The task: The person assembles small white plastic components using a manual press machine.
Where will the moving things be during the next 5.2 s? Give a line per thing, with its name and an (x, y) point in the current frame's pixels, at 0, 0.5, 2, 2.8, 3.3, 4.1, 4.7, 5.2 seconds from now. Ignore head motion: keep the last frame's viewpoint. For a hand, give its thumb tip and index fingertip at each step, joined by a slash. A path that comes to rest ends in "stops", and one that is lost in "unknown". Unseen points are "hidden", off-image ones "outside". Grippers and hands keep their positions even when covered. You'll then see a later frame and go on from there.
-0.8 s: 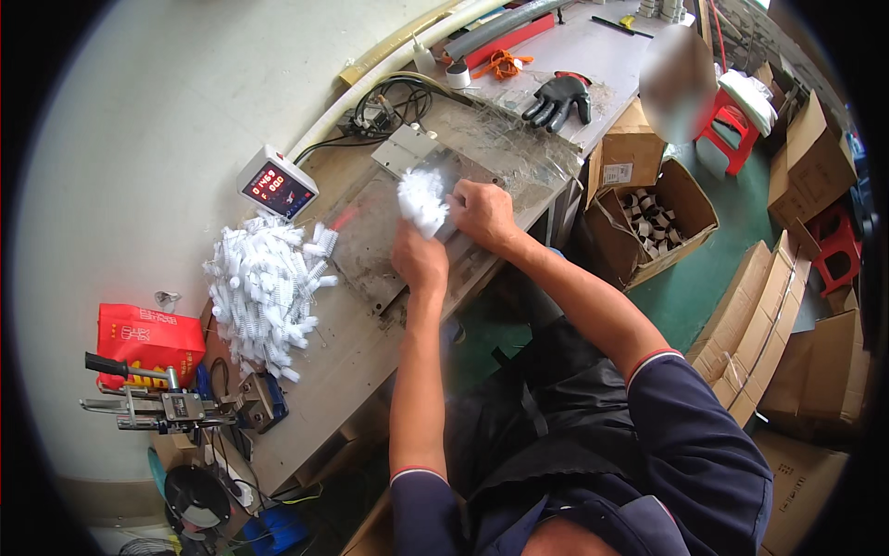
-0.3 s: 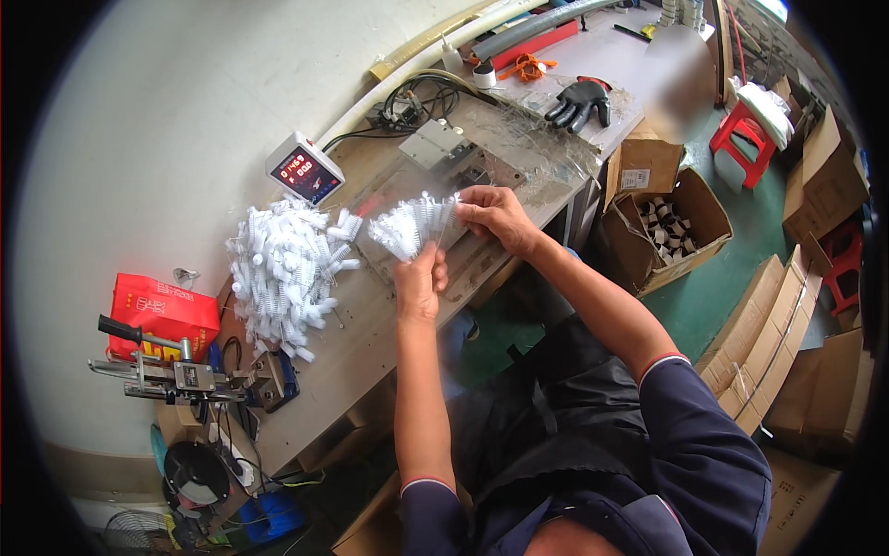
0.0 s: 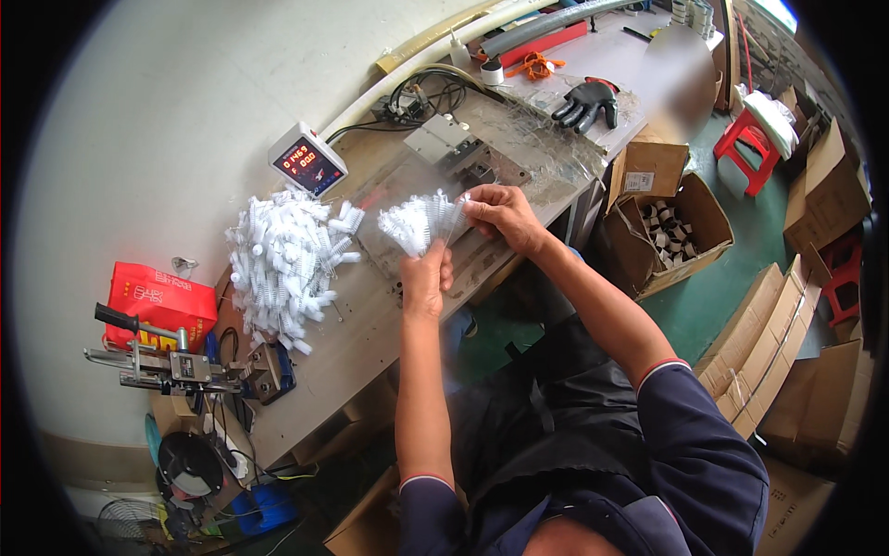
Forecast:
bunch of white bristle brushes: (420, 224) (438, 219) (428, 232) (419, 237) (414, 245) (425, 231) (365, 467) (421, 512)
left hand: (441, 240)/(440, 241) (456, 240)/(458, 246) (453, 249)/(456, 252) (445, 250)/(450, 258) (439, 251)/(448, 262) (441, 252)/(440, 251) (385, 471)/(388, 469) (429, 528)/(424, 521)
right hand: (465, 206)/(463, 208) (480, 202)/(483, 207) (467, 215)/(470, 219) (471, 215)/(469, 221) (476, 221)/(468, 223) (482, 223)/(464, 204) (478, 204)/(473, 204) (465, 230)/(463, 230)

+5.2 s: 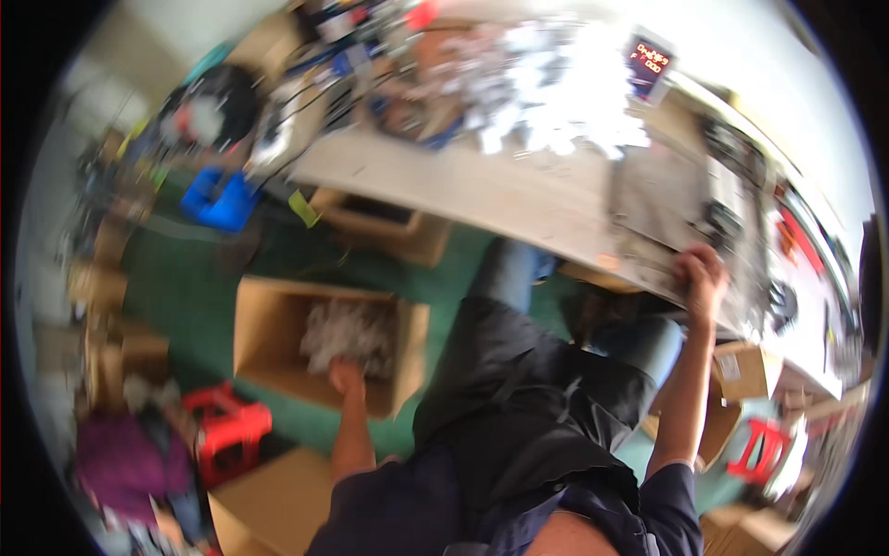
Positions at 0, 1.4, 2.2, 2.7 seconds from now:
single white bristle brush: hidden (648, 199) (668, 214) (713, 247)
left hand: (332, 361)/(335, 351) (529, 215)/(536, 207) (613, 173)/(613, 169) (614, 176)/(614, 173)
right hand: (686, 254)/(683, 252) (657, 203)/(653, 192) (676, 235)/(676, 240) (710, 264)/(709, 272)

